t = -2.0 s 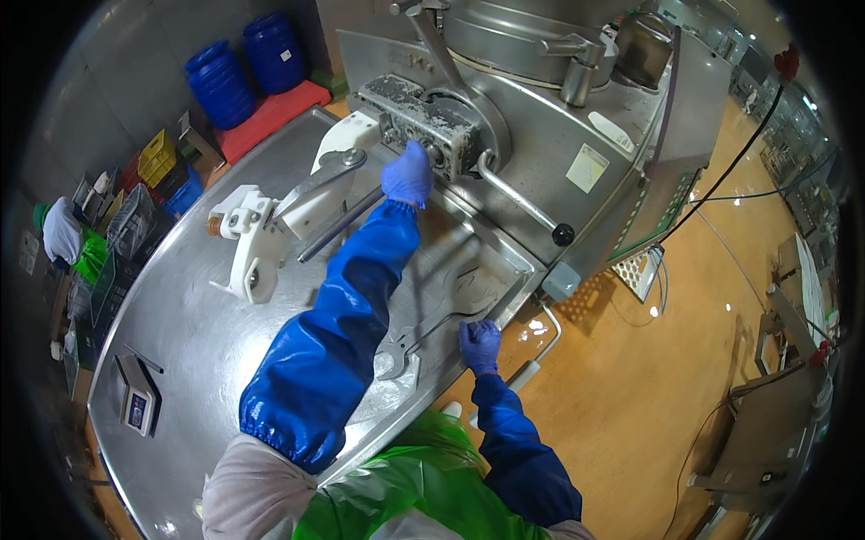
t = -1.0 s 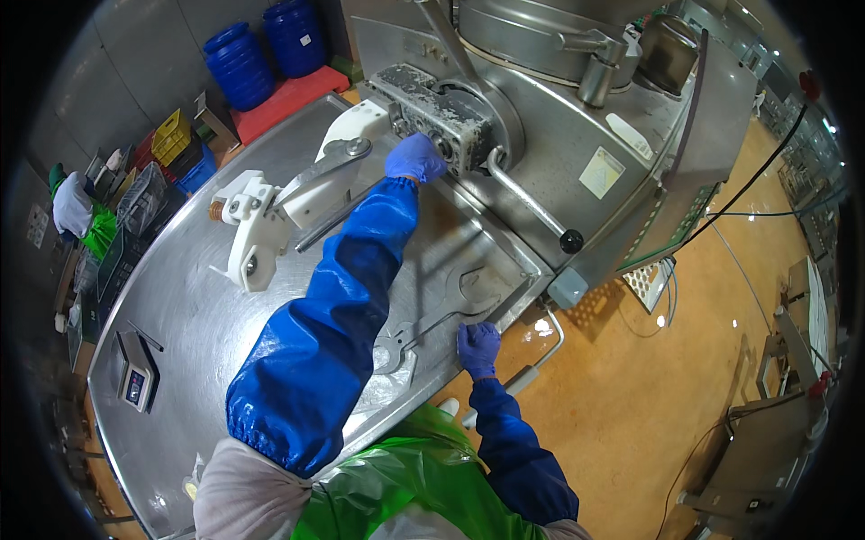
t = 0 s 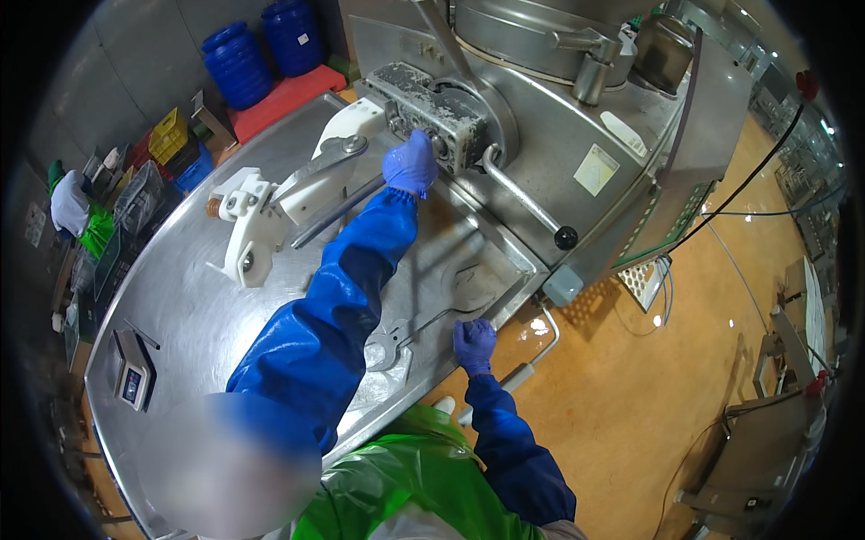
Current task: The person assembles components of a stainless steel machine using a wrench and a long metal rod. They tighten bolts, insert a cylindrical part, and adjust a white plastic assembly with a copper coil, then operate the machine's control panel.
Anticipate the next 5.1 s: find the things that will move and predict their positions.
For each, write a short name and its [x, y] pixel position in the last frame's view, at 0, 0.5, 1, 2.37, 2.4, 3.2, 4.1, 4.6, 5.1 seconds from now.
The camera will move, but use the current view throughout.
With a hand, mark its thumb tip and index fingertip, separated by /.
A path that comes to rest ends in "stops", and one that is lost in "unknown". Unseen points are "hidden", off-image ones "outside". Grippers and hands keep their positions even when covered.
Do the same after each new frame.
large steel wrench: [427, 319] [427, 319] [427, 319] [427, 319] [427, 319] [434, 307] [428, 305] [450, 307] [450, 106]
long steel tube with collar nut: [341, 211] [304, 239] [336, 215] [300, 244] [297, 245] [211, 193] stops
left hand: [427, 156]/[418, 148] [446, 159]/[434, 166] [425, 155]/[417, 147] [426, 158]/[418, 149] [425, 159]/[416, 151] [430, 315]/[426, 306] [436, 312]/[421, 299] [459, 280]/[457, 268] [444, 92]/[430, 88]

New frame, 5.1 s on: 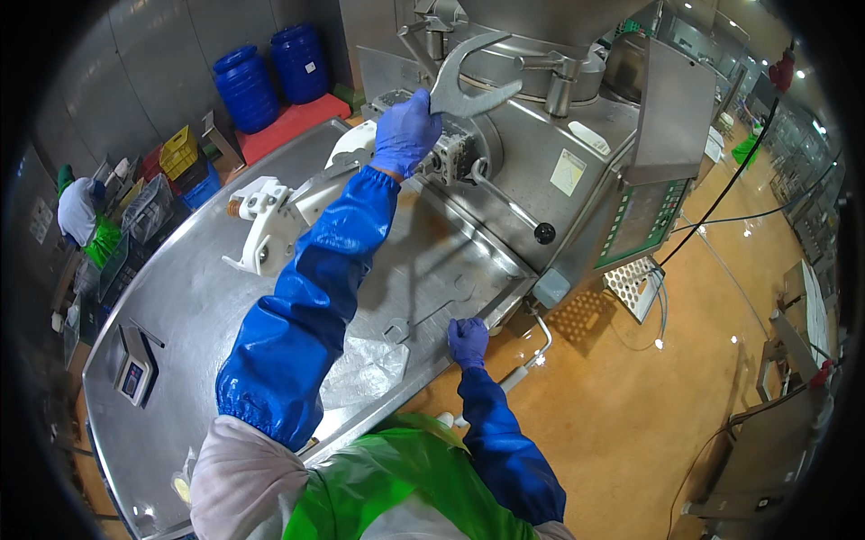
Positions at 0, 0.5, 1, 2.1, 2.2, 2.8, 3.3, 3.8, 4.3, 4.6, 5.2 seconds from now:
large steel wrench: [430, 113] [387, 99] [321, 295] [265, 354] [268, 342] stops
hinged steel machine head with handle and white attachment: [446, 146] [446, 146] [407, 143] [328, 157] [328, 157] [326, 154] [336, 152] stops
left hand: [430, 109]/[419, 106] [394, 107]/[380, 115] [334, 305]/[329, 305] [281, 322]/[271, 320] [293, 284]/[292, 283] [326, 255]/[327, 255] stops
right hand: [452, 322]/[457, 332] [455, 317]/[457, 320] [486, 242]/[514, 249] [401, 338]/[406, 324] [472, 380]/[479, 373] [475, 395]/[479, 403] [482, 401]/[491, 409] [476, 403]/[487, 407] [474, 403]/[481, 410] stops

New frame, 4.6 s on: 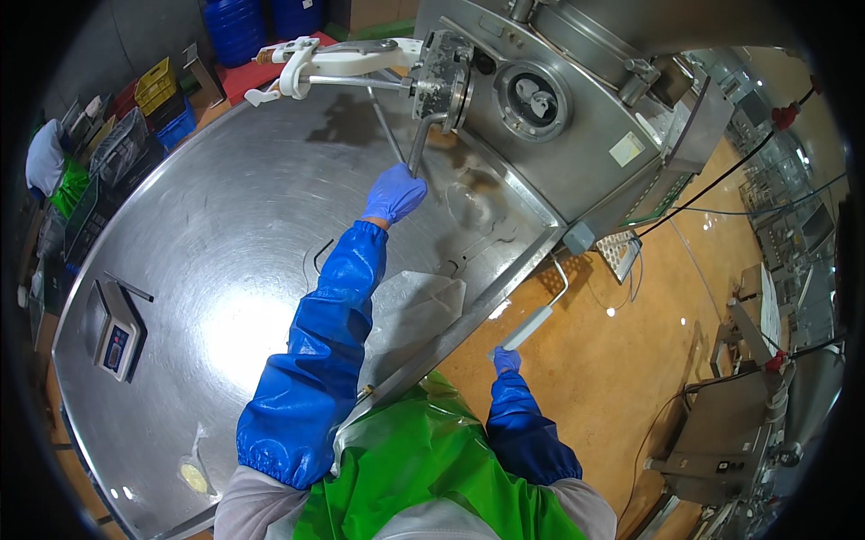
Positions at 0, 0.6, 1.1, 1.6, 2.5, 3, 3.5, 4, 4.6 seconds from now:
left hand: [417, 182]/[408, 185] [413, 181]/[406, 184] [403, 178]/[399, 184] [360, 188]/[360, 182] [357, 189]/[350, 195] [404, 151]/[381, 147] [387, 118]/[365, 105] [545, 82]/[514, 62] [482, 110]/[475, 92]
right hand: [496, 345]/[501, 352] [495, 344]/[499, 351] [498, 337]/[506, 347] [656, 210]/[669, 205] [693, 191]/[690, 185] [644, 58]/[646, 49] [640, 47]/[639, 49] [657, 67]/[661, 48] [653, 63]/[651, 44]

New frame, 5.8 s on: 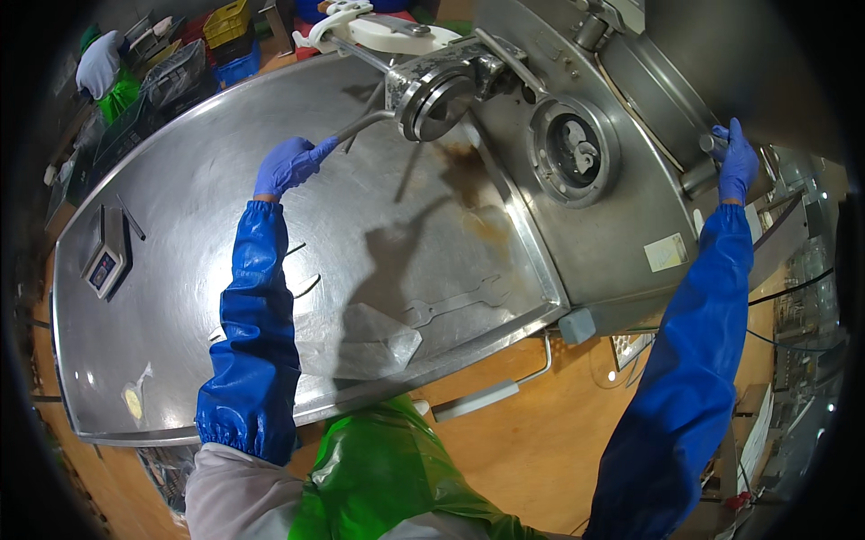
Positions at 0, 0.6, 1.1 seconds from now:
hinged steel machine head with handle and white attachment: [432, 94] [432, 93] [405, 72]
left hand: [336, 138]/[312, 173] [338, 134]/[309, 164] [309, 101]/[280, 114]
right hand: [731, 118]/[716, 125] [733, 123]/[717, 128] [738, 145]/[742, 123]

